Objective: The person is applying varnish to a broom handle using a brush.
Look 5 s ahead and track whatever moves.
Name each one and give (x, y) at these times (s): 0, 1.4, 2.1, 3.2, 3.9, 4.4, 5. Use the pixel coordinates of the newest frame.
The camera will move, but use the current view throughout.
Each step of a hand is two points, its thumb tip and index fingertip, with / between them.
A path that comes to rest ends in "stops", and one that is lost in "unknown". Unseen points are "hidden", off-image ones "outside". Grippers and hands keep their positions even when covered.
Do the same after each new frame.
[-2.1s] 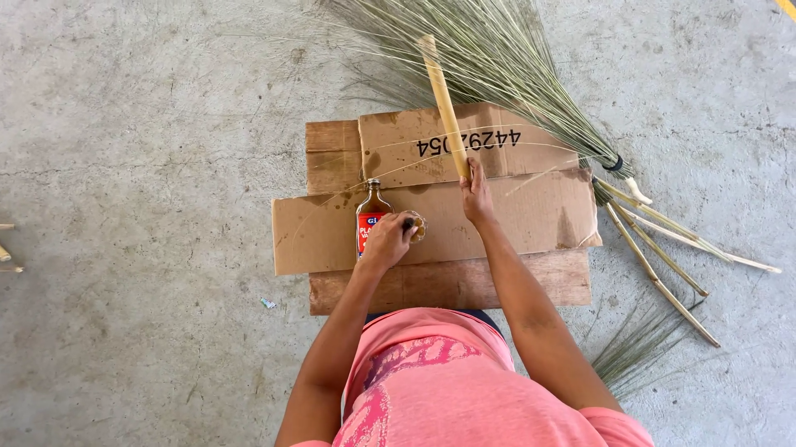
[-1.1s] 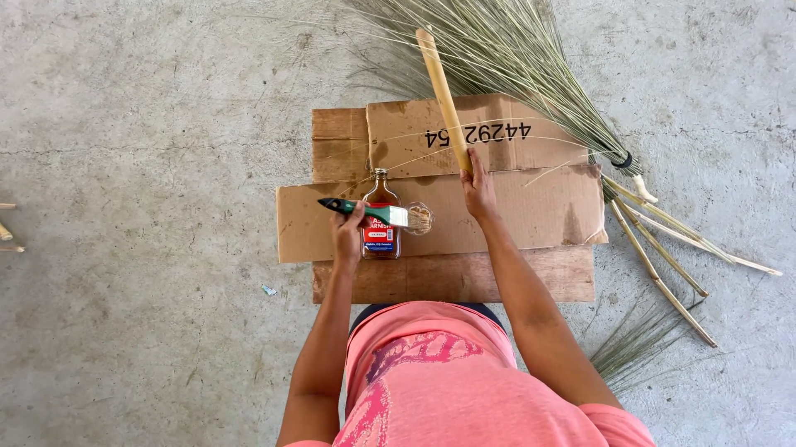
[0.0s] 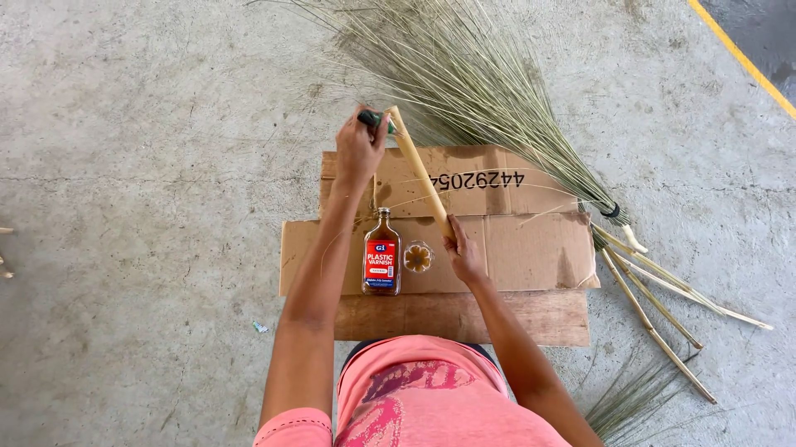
green and black paintbrush: (379, 123) (415, 110) (365, 109) (374, 128) (342, 77) (339, 101) (351, 129)
left hand: (385, 116)/(377, 120) (421, 108)/(412, 105) (375, 113)/(369, 114) (373, 118)/(370, 126) (337, 60)/(339, 71) (339, 83)/(340, 97) (351, 119)/(351, 130)
right hand: (443, 237)/(451, 213) (440, 243)/(447, 223) (450, 233)/(458, 220) (447, 235)/(447, 236) (453, 230)/(449, 232) (453, 235)/(451, 251) (456, 225)/(454, 247)

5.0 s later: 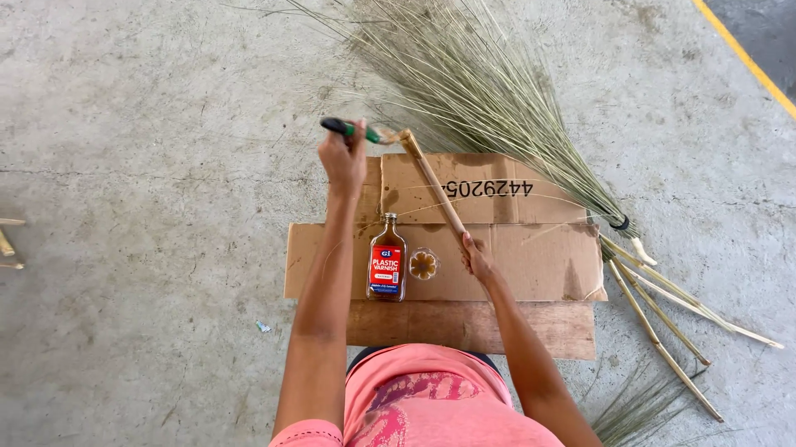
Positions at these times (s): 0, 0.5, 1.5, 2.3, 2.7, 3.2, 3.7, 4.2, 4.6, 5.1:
green and black paintbrush: (364, 133) (388, 136) (387, 155) (379, 171) (417, 255) (403, 251) (400, 165) (418, 154) (431, 134) (435, 143)
left hand: (365, 122)/(364, 133) (393, 129)/(386, 134) (392, 150)/(383, 149) (383, 161)/(377, 171) (427, 256)/(415, 257) (405, 247)/(401, 248) (402, 169)/(396, 168) (433, 154)/(422, 157) (439, 134)/(430, 136) (448, 140)/(436, 137)
right hand: (465, 231)/(462, 253) (467, 231)/(462, 252) (474, 225)/(465, 241) (469, 226)/(466, 245) (471, 223)/(466, 242) (470, 222)/(464, 241) (462, 225)/(460, 244) (460, 226)/(459, 244) (457, 226)/(458, 239) (461, 225)/(461, 231)

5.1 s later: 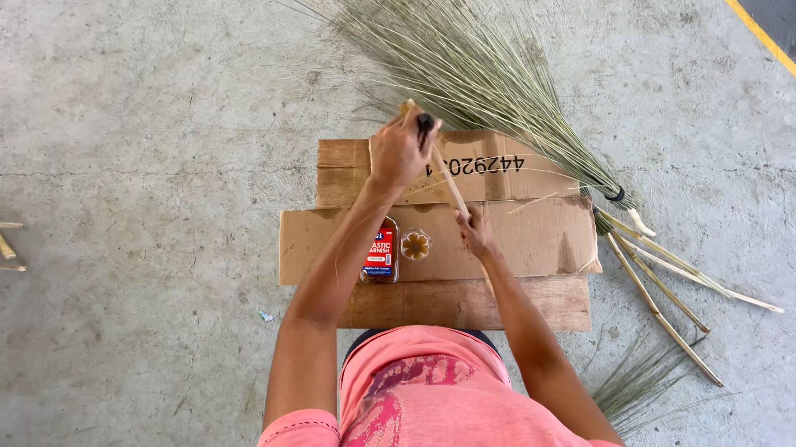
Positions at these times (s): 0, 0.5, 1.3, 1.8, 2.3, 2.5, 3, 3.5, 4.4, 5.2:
green and black paintbrush: (423, 125) (399, 133) (403, 123) (408, 120) (431, 135) (453, 147) (418, 126) (416, 233) (414, 245) (403, 168)
left hand: (436, 122)/(424, 120) (413, 130)/(403, 131) (418, 116)/(408, 119) (424, 117)/(414, 121) (448, 136)/(439, 136) (464, 147)/(456, 147) (428, 129)/(418, 129) (426, 231)/(415, 234) (424, 245)/(411, 248) (406, 167)/(402, 166)
right hand: (456, 210)/(458, 215) (455, 217)/(450, 222) (454, 215)/(446, 221) (452, 217)/(451, 211) (458, 216)/(473, 208) (460, 215)/(475, 208) (457, 218)/(470, 210) (456, 217)/(467, 211) (458, 223)/(464, 220) (458, 222)/(454, 220)

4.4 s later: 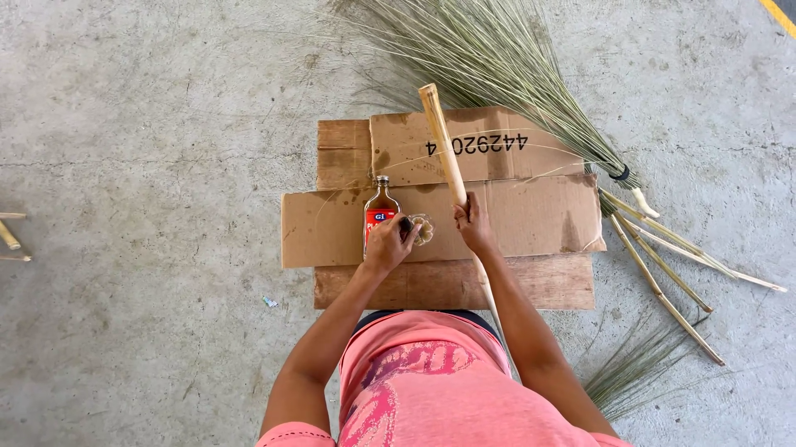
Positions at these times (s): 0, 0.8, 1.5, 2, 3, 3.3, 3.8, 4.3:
green and black paintbrush: (409, 226) (397, 146) (396, 134) (415, 148) (405, 108) (378, 141) (376, 143) (387, 158)
left hand: (419, 226)/(406, 229) (399, 146)/(396, 145) (407, 133)/(397, 130) (423, 145)/(413, 140) (416, 108)/(406, 105) (384, 135)/(380, 136) (387, 142)/(381, 144) (388, 154)/(382, 155)
right hand: (454, 205)/(459, 202) (453, 204)/(449, 202) (458, 201)/(448, 204) (457, 203)/(448, 207) (457, 203)/(450, 204) (450, 209)/(450, 211) stops

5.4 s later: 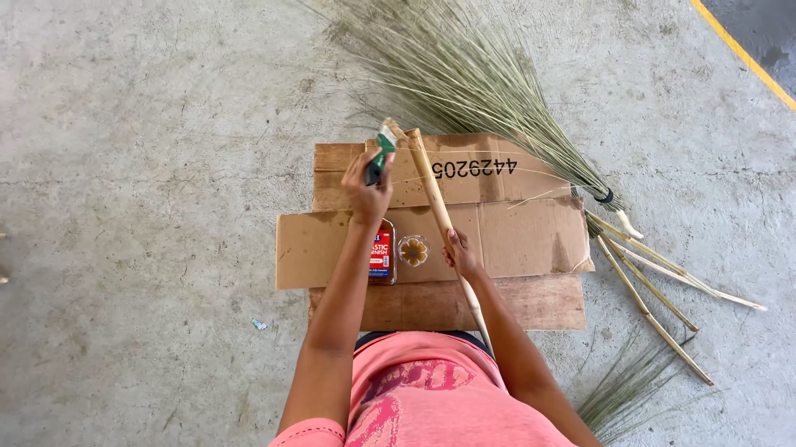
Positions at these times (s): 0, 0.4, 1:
green and black paintbrush: (382, 151) (331, 161) (366, 156)
left hand: (390, 157)/(381, 153) (329, 162)/(329, 159) (365, 154)/(365, 155)

